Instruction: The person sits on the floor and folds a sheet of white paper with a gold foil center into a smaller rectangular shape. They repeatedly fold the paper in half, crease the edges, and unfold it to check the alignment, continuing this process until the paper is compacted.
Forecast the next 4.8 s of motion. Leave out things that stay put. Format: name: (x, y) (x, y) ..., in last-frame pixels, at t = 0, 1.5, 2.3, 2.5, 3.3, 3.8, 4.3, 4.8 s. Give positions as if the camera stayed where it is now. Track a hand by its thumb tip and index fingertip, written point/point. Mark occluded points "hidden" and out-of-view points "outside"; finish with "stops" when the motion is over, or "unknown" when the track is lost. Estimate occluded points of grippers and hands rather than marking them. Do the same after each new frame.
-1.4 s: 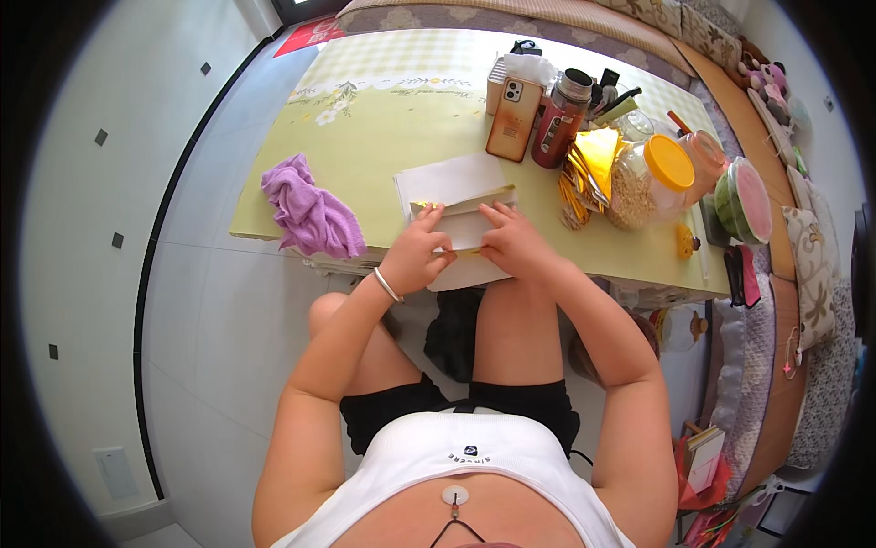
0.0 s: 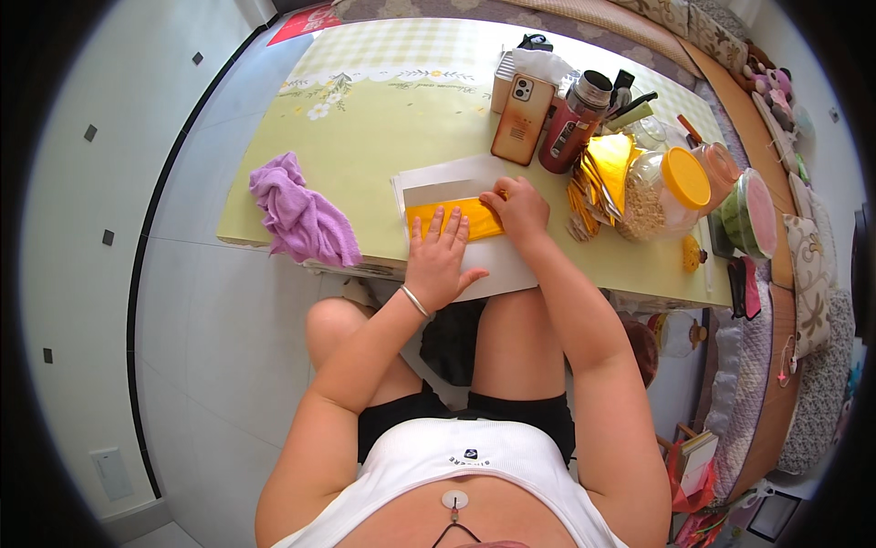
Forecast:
left hand: (486, 270)/(464, 218) (466, 240)/(461, 234) (472, 224)/(461, 227) (471, 223)/(460, 228) (464, 230)/(452, 235) (410, 250)/(431, 231) (418, 260)/(421, 252) (426, 229)/(415, 227)
right hand: (482, 196)/(496, 197) (493, 242)/(493, 229) (496, 214)/(499, 205) (498, 226)/(500, 201) (463, 265)/(468, 214) (481, 269)/(469, 243) (449, 266)/(459, 255) (454, 243)/(466, 244)

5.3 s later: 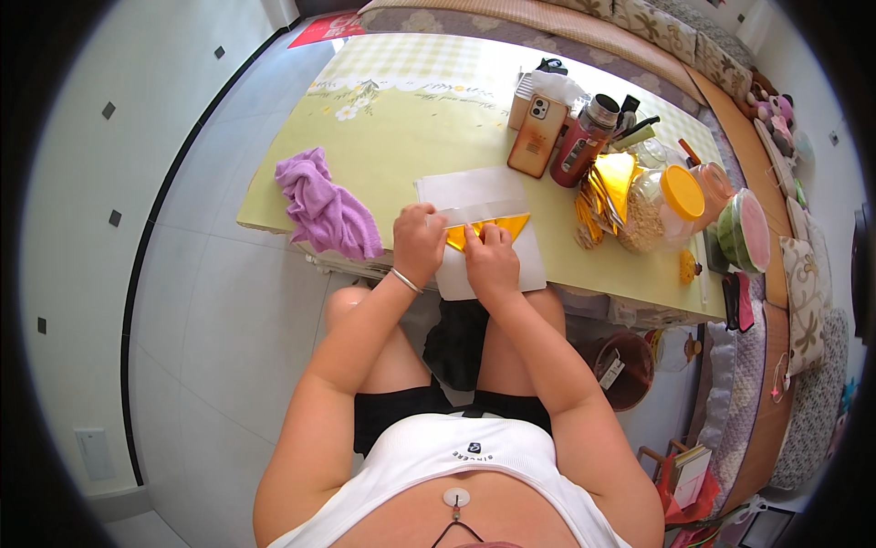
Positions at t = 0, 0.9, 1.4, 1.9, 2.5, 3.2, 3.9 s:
gold foil paper sheet with white back: (478, 226) (479, 231) (490, 232) (496, 228) (497, 229) (495, 228) (483, 234)
left hand: (446, 231)/(442, 228) (456, 238)/(445, 203) (477, 233)/(477, 228) (491, 226)/(479, 223) (489, 220)/(482, 217) (481, 215)/(477, 217) (465, 223)/(469, 215)
right hand: (472, 247)/(468, 225) (504, 225)/(501, 182) (507, 230)/(518, 182) (507, 232)/(520, 193) (505, 230)/(522, 211) (503, 232)/(513, 208) (503, 248)/(499, 239)

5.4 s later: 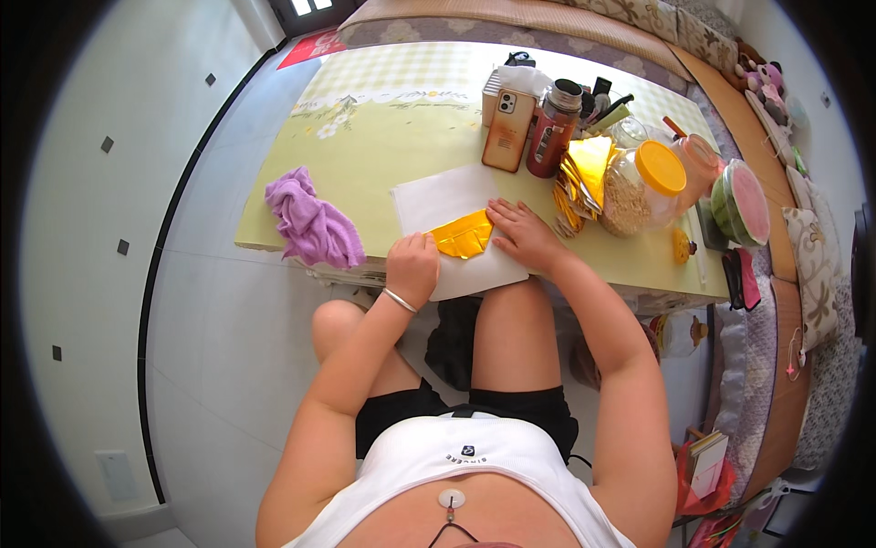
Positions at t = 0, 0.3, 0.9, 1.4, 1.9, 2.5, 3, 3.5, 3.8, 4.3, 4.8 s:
gold foil paper sheet with white back: (463, 236) (465, 234) (461, 239) (456, 209) (451, 206) (494, 231) (585, 164) (591, 162) stops
gold foil paper sheet with white back: (452, 199) (452, 199) (452, 199) (452, 199) (452, 199) (452, 199) (452, 199) (452, 199) (452, 199) (458, 224) (456, 215)
left hand: (432, 254)/(429, 235) (457, 252)/(439, 248) (442, 262)/(432, 236) (421, 222)/(416, 222) (415, 215)/(417, 214) (452, 247)/(452, 244) (563, 186)/(562, 190) (574, 179)/(560, 195) (454, 225)/(449, 225) (413, 250)/(422, 234) (413, 261)/(421, 239)
right hand: (497, 238)/(489, 208) (490, 235)/(492, 209) (492, 261)/(494, 216) (501, 217)/(502, 209) (504, 216)/(501, 212) (547, 229)/(544, 226) (597, 264)/(589, 259) (597, 264)/(589, 259) (535, 279)/(537, 260) (482, 277)/(476, 260) (487, 261)/(489, 256)

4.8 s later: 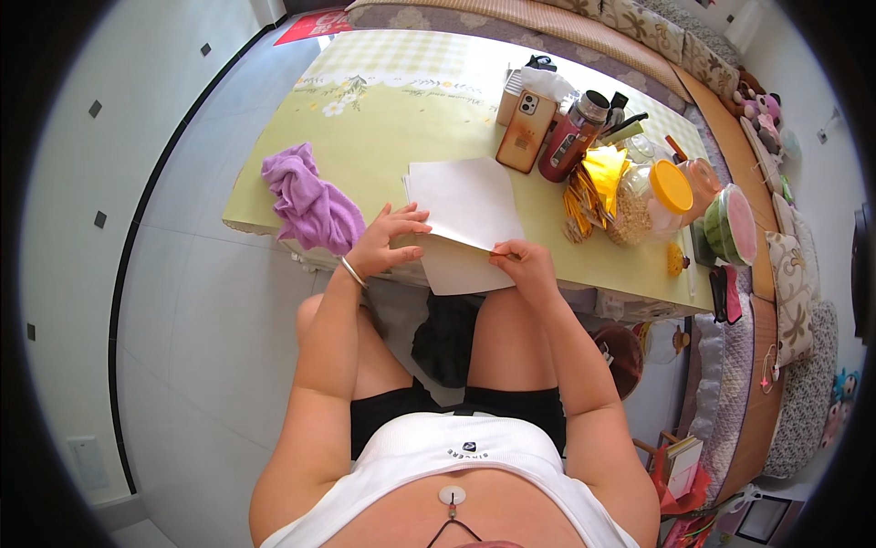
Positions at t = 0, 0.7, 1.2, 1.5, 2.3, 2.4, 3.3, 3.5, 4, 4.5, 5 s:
gold foil paper sheet with white back: (464, 210) (461, 215) (465, 217) (468, 219) (460, 218) (462, 218) (467, 221) (466, 222) (473, 216) (476, 233) (478, 233)
left hand: (419, 253)/(428, 231) (426, 235)/(415, 233) (423, 233)/(417, 236) (420, 237)/(414, 236) (415, 232)/(407, 221) (423, 230)/(423, 208) (408, 212)/(400, 189) (420, 220)/(413, 197) (427, 203)/(425, 201) (430, 221)/(422, 228) (436, 224)/(428, 217)
right hand: (492, 259)/(495, 254) (498, 242)/(498, 249) (516, 256)/(515, 244) (511, 233)/(513, 231) (499, 219)/(515, 227) (499, 219)/(515, 226) (505, 229)/(511, 203) (500, 223)/(510, 198) (514, 204)/(512, 205) (516, 221)/(517, 229) (522, 216)/(521, 224)

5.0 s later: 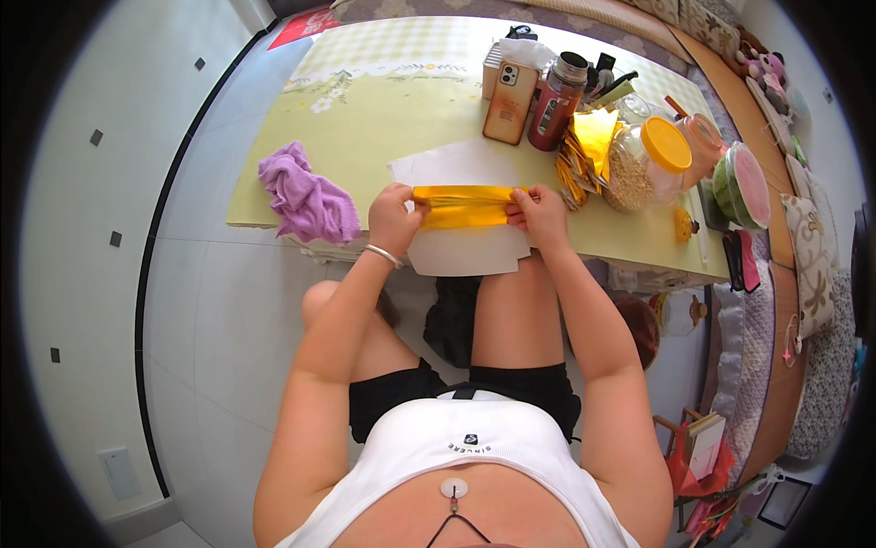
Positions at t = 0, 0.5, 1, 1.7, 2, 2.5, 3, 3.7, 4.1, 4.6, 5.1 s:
gold foil paper sheet with white back: (465, 210) (466, 212) (454, 216) (457, 216) (464, 221) (468, 225) (467, 225) (471, 227) stops
left hand: (427, 205)/(419, 200) (420, 201)/(420, 205) (408, 205)/(407, 212) (416, 213)/(409, 219) (421, 225)/(409, 227) (427, 237)/(416, 233) (433, 247)/(422, 234) (431, 232)/(420, 233) (440, 230)/(457, 212) (432, 249)/(453, 227) (494, 263)/(460, 208)
right hand: (515, 189)/(515, 198) (517, 189)/(513, 197) (515, 196)/(512, 198) (501, 196)/(502, 205) (509, 207)/(516, 214) (513, 210)/(520, 214) (514, 213)/(520, 218) (518, 217)/(524, 221) (516, 219)/(524, 217) (484, 262)/(494, 213) (502, 252)/(510, 212)

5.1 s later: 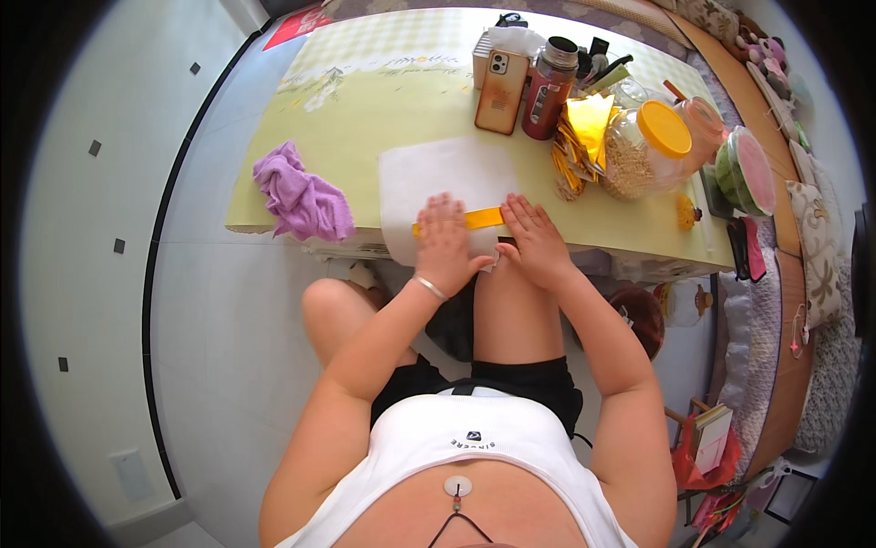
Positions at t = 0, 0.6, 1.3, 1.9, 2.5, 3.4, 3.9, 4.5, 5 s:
gold foil paper sheet with white back: (472, 218) (466, 212) (477, 222) (454, 205) (454, 192) stops
left hand: (491, 256)/(455, 201) (433, 222)/(436, 209) (431, 206)/(443, 205) (426, 246)/(432, 234) (419, 198)/(412, 202) (474, 235)/(452, 186) (476, 234)/(463, 188) (428, 233)/(415, 183) (460, 231)/(458, 217)
right hand: (499, 244)/(506, 203) (511, 229)/(506, 203) (517, 229)/(503, 213) (472, 242)/(467, 227) (486, 191)/(494, 191) (478, 176)/(494, 178) (479, 177)/(495, 175) (491, 222)/(492, 189) (490, 233)/(488, 221)

